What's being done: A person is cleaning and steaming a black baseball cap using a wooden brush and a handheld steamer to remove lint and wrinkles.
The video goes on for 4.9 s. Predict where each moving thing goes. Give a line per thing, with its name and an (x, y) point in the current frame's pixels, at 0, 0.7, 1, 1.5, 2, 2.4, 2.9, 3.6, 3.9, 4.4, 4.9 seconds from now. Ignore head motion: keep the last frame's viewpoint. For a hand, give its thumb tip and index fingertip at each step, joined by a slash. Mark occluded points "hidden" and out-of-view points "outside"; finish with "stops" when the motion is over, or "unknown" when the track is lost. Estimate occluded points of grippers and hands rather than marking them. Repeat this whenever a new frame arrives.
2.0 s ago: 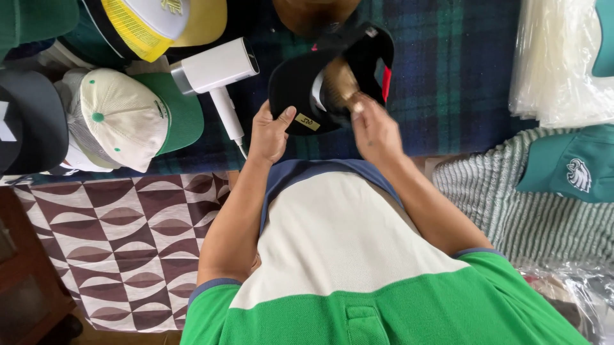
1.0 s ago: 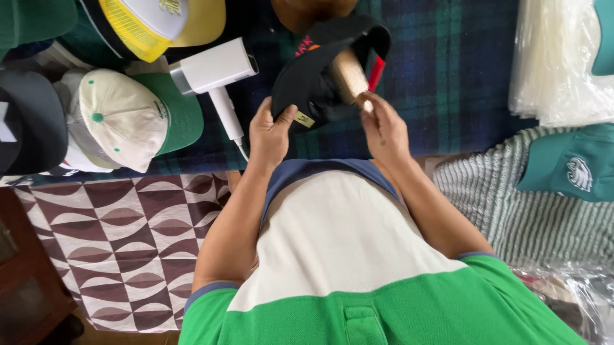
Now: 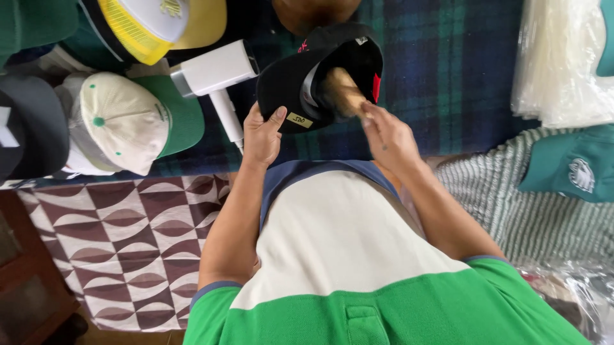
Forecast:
black South Park baseball cap: (322, 77) (329, 89) (334, 84) (327, 80) (334, 83) (327, 75) (319, 95) (323, 84) (320, 99) (317, 89) (310, 76)
wooden brush: (347, 93) (335, 109) (390, 70) (344, 82) (318, 94) (320, 100) (356, 85) (361, 68) (352, 81) (350, 77) (369, 86)
left hand: (283, 106)/(283, 100) (297, 108)/(295, 110) (290, 104)/(288, 100) (294, 88)/(266, 84) (297, 107)/(289, 93) (292, 104)/(279, 106) (289, 99)/(280, 100) (295, 83)/(280, 89) (300, 92)/(286, 98) (288, 106)/(283, 100) (281, 80)/(277, 83)
right hand: (365, 120)/(363, 103) (351, 129)/(352, 118) (400, 102)/(404, 81) (364, 110)/(362, 90) (333, 114)/(330, 109) (338, 120)/(336, 113) (370, 104)/(372, 99) (374, 105)/(375, 87) (367, 106)/(368, 91) (367, 103)/(365, 91) (379, 117)/(391, 102)

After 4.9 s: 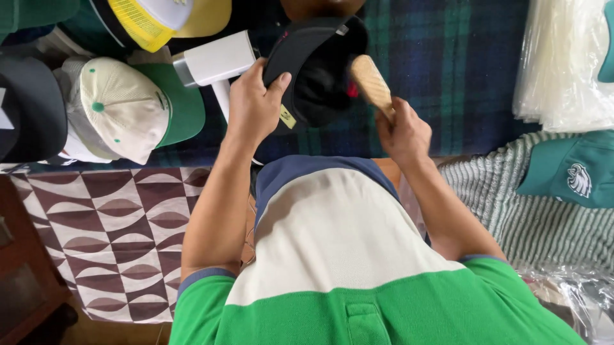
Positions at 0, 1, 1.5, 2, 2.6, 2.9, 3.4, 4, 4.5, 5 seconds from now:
black South Park baseball cap: (315, 71) (323, 64) (339, 49) (345, 45) (348, 59) (353, 43) (354, 57) (352, 52) (349, 48) (340, 50)
wooden brush: (372, 84) (370, 59) (323, 101) (336, 89) (351, 79) (352, 87) (353, 72) (340, 88) (352, 86) (338, 92)
left hand: (285, 73)/(281, 76) (315, 35)/(314, 45) (337, 22)/(326, 41) (339, 6)/(329, 30) (347, 24)/(342, 34) (336, 17)/(330, 32) (322, 49)/(325, 40) (319, 46)/(320, 38) (329, 27)/(322, 34) (329, 22)/outside
right hand: (382, 115)/(394, 101) (387, 96)/(393, 106) (348, 121)/(337, 102) (352, 118)/(349, 98) (379, 101)/(359, 83) (376, 116)/(364, 91) (373, 104)/(369, 83) (358, 116)/(354, 94) (375, 113)/(366, 92) (359, 112)/(348, 95)

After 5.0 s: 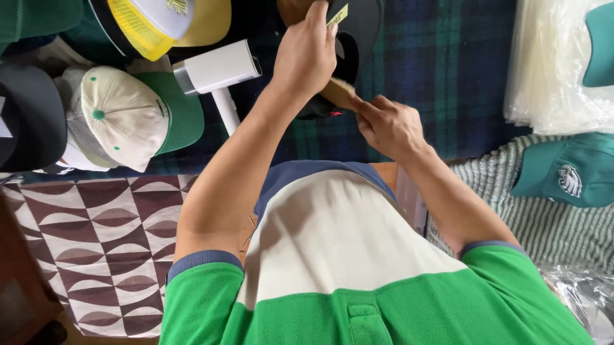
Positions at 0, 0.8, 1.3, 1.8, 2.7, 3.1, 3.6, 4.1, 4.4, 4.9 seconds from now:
black South Park baseball cap: (343, 53) (359, 53) (358, 58) (344, 62) (347, 61) (344, 72) (344, 77) (339, 68) (353, 65) (357, 54)
wooden brush: (341, 95) (353, 91) (367, 80) (327, 119) (345, 82) (321, 131) (325, 137) (339, 125) (338, 104) (347, 83)
left hand: (334, 26)/(329, 3) (350, 23)/outside (321, 53)/(320, 44) (306, 72)/(299, 65) (337, 11)/(331, 6) (330, 27)/(323, 23) (329, 34)/(320, 35) (325, 28)/(319, 32) (341, 38)/(335, 32) (332, 33)/(325, 30)
right hand: (361, 114)/(351, 97) (373, 112)/(362, 92) (385, 113)/(385, 85) (352, 134)/(342, 122) (370, 106)/(359, 87) (357, 143)/(340, 132) (352, 151)/(344, 138) (367, 137)/(345, 129) (359, 125)/(351, 105) (368, 112)/(361, 89)

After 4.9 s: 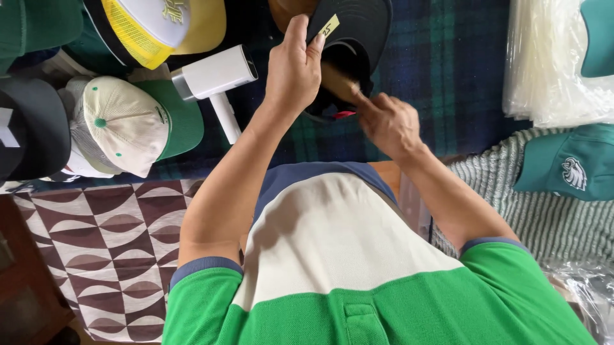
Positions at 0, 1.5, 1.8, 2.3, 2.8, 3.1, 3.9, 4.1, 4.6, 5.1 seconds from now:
black South Park baseball cap: (345, 56) (319, 99) (320, 95) (348, 73) (336, 89) (329, 84) (318, 78) (314, 77) (317, 77) (329, 98)
wooden brush: (340, 84) (373, 71) (350, 99) (323, 96) (337, 85) (384, 62) (382, 76) (346, 108) (331, 124) (371, 88)
left hand: (319, 36)/(312, 33) (290, 137)/(268, 122) (289, 91)/(268, 39) (305, 110)/(301, 114) (315, 121)/(310, 123) (291, 106)/(297, 110) (290, 94)/(296, 96) (284, 91)/(289, 94) (288, 97)/(293, 98) (307, 131)/(304, 121)
right hand: (362, 112)/(354, 90) (389, 105)/(393, 81) (377, 125)/(373, 107) (348, 125)/(342, 112) (351, 110)/(351, 99) (400, 94)/(400, 76) (395, 112)/(398, 91) (369, 133)/(366, 122) (356, 147)/(348, 136) (380, 111)/(382, 94)

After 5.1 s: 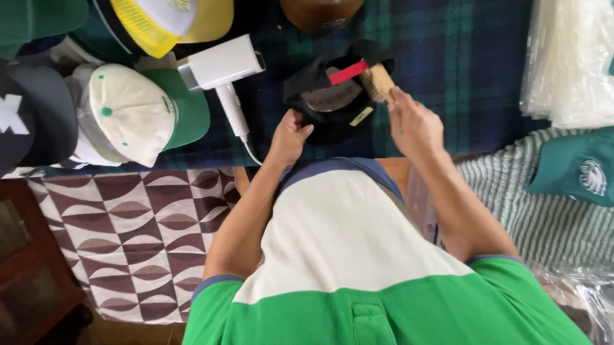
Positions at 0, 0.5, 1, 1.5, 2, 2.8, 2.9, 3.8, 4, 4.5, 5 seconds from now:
black South Park baseball cap: (337, 91) (330, 84) (348, 74) (331, 71) (360, 74) (340, 80) (330, 63) (336, 50) (320, 57) (334, 59) (337, 56)
wooden brush: (380, 82) (363, 85) (393, 56) (389, 79) (336, 89) (385, 99) (378, 105) (421, 9) (397, 37) (361, 73) (360, 76)
left hand: (312, 125)/(310, 115) (303, 117)/(301, 115) (313, 105)/(302, 108) (294, 85)/(295, 85) (312, 108)/(314, 101) (304, 76)/(305, 64) (302, 64)/(308, 64) (305, 76)/(309, 83) (291, 65)/(297, 51) (310, 76)/(311, 90) (311, 70)/(314, 76)
right hand: (388, 106)/(391, 89) (374, 108)/(377, 100) (408, 87)/(410, 67) (403, 116)/(406, 98) (352, 112)/(348, 101) (406, 126)/(424, 130) (405, 133)/(428, 135) (393, 20)/(405, 17) (389, 87)/(397, 84) (378, 109)/(372, 95) (376, 108)/(375, 92)

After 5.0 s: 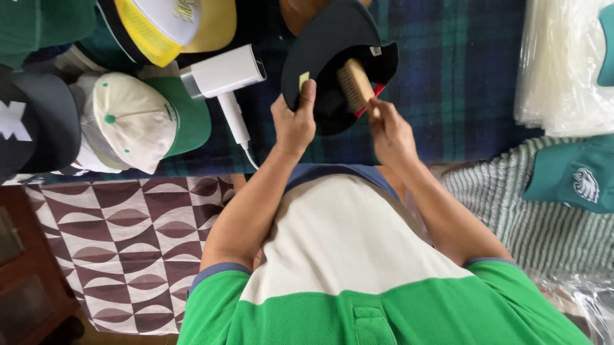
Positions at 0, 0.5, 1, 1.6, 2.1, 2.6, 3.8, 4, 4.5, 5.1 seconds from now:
black South Park baseball cap: (337, 67) (343, 57) (340, 59) (352, 83) (333, 101) (336, 100) (336, 90) (335, 86) (331, 95) (331, 95)
wooden brush: (358, 86) (336, 101) (344, 71) (331, 84) (381, 44) (455, 52) (325, 111) (425, 38) (412, 65) (413, 66)
left hand: (312, 80)/(314, 86) (319, 55)/(320, 69) (325, 37)/(325, 42) (315, 95)/(317, 77) (293, 93)/(295, 82) (282, 97)/(280, 88) (304, 126)/(300, 113) (305, 130)/(297, 116) (313, 137)/(295, 133) (283, 71)/(277, 76)
right hand: (374, 117)/(373, 101) (355, 118)/(347, 106) (370, 95)/(362, 77) (356, 120)/(356, 98) (394, 86)/(400, 65) (450, 90)/(448, 84) (351, 131)/(353, 118) (428, 71)/(427, 70) (411, 92)/(420, 86) (367, 56)/(372, 57)

